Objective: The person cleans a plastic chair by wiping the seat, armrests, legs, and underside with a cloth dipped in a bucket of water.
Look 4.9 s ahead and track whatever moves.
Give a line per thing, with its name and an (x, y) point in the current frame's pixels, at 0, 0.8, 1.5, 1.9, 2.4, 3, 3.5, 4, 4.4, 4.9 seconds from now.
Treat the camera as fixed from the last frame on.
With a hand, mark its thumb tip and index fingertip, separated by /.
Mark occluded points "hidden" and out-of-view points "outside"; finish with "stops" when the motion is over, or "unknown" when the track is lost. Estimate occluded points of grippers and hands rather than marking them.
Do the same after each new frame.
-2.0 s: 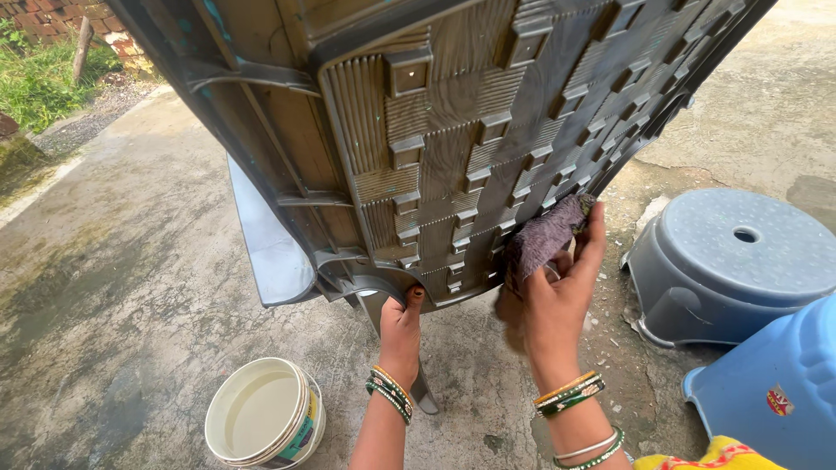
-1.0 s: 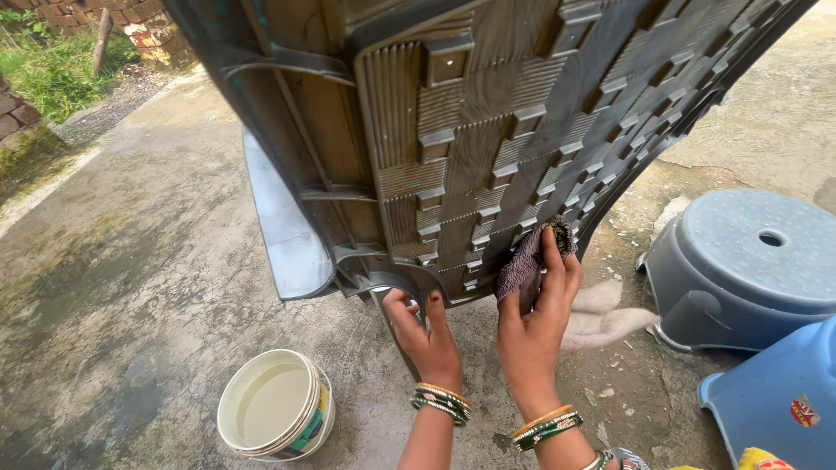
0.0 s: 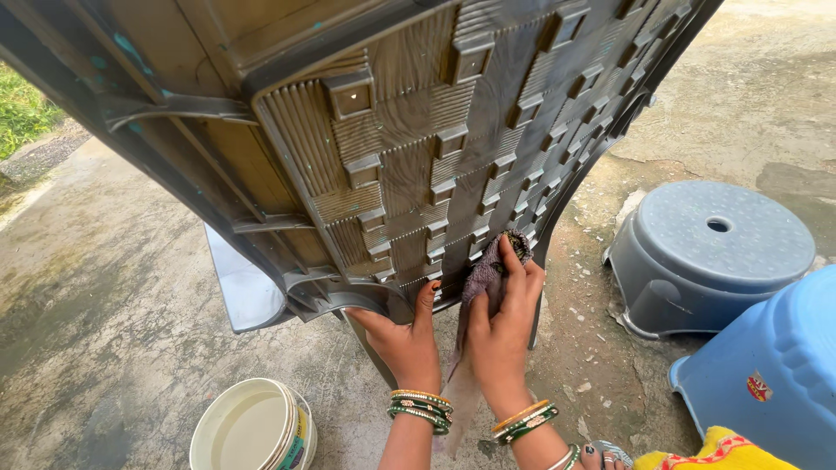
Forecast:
grey plastic armchair: (425, 163) (434, 155) (434, 164) (442, 162) (438, 156) (448, 164) (437, 161) (429, 163) stops
purple-grey cleaning cloth: (489, 277) (444, 306) (431, 302) (409, 291) (377, 284) (391, 294) (422, 266) (471, 263) (473, 263) (446, 269)
left hand: (432, 284)/(350, 282) (418, 286)/(364, 279) (376, 294)/(385, 289) (364, 301)/(391, 284) (359, 294)/(394, 279) (367, 293)/(396, 286) (364, 304)/(362, 273) (387, 262)/(327, 264) (391, 265)/(330, 263) (398, 264)/(340, 261)
right hand: (487, 295)/(505, 238) (440, 326)/(451, 275) (434, 321)/(443, 291) (414, 314)/(406, 289) (388, 313)/(373, 289) (403, 315)/(391, 298) (430, 291)/(427, 270) (467, 281)/(481, 252) (474, 284)/(483, 244) (456, 296)/(460, 249)

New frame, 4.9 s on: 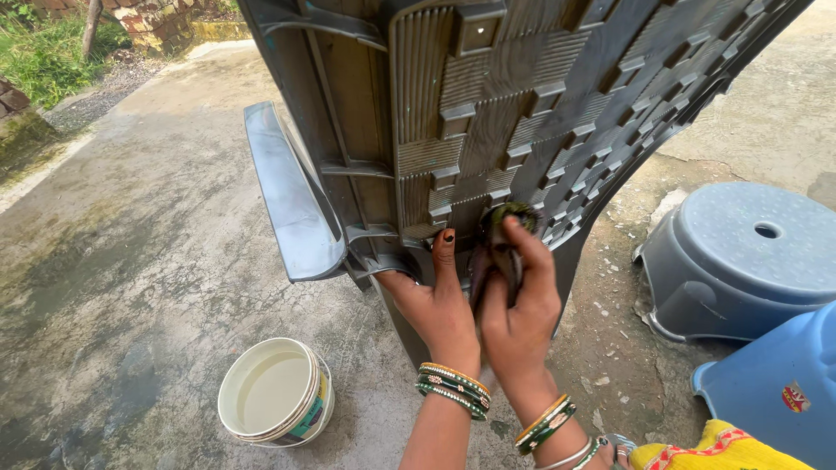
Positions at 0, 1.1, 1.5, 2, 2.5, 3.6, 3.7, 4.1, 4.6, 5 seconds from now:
grey plastic armchair: (490, 131) (490, 130) (429, 126) (402, 126) stops
purple-grey cleaning cloth: (500, 245) (489, 245) (562, 267) (501, 249) (482, 230) (518, 230) (494, 226) (466, 230) (511, 213) (507, 209)
left hand: (449, 237)/(387, 231) (444, 237)/(391, 229) (371, 232)/(347, 223) (401, 237)/(300, 242) (460, 261)/(406, 210) (450, 269)/(417, 219) (452, 268)/(419, 218) (452, 269)/(423, 216) (447, 266)/(419, 216) (472, 260)/(465, 203)
right hand: (507, 275)/(518, 225) (493, 281)/(500, 228) (585, 257)/(592, 203) (522, 260)/(526, 204) (491, 250)/(488, 206) (532, 242)/(534, 202) (512, 246)/(508, 206) (492, 254)/(485, 215) (518, 244)/(523, 192) (518, 251)/(520, 202)

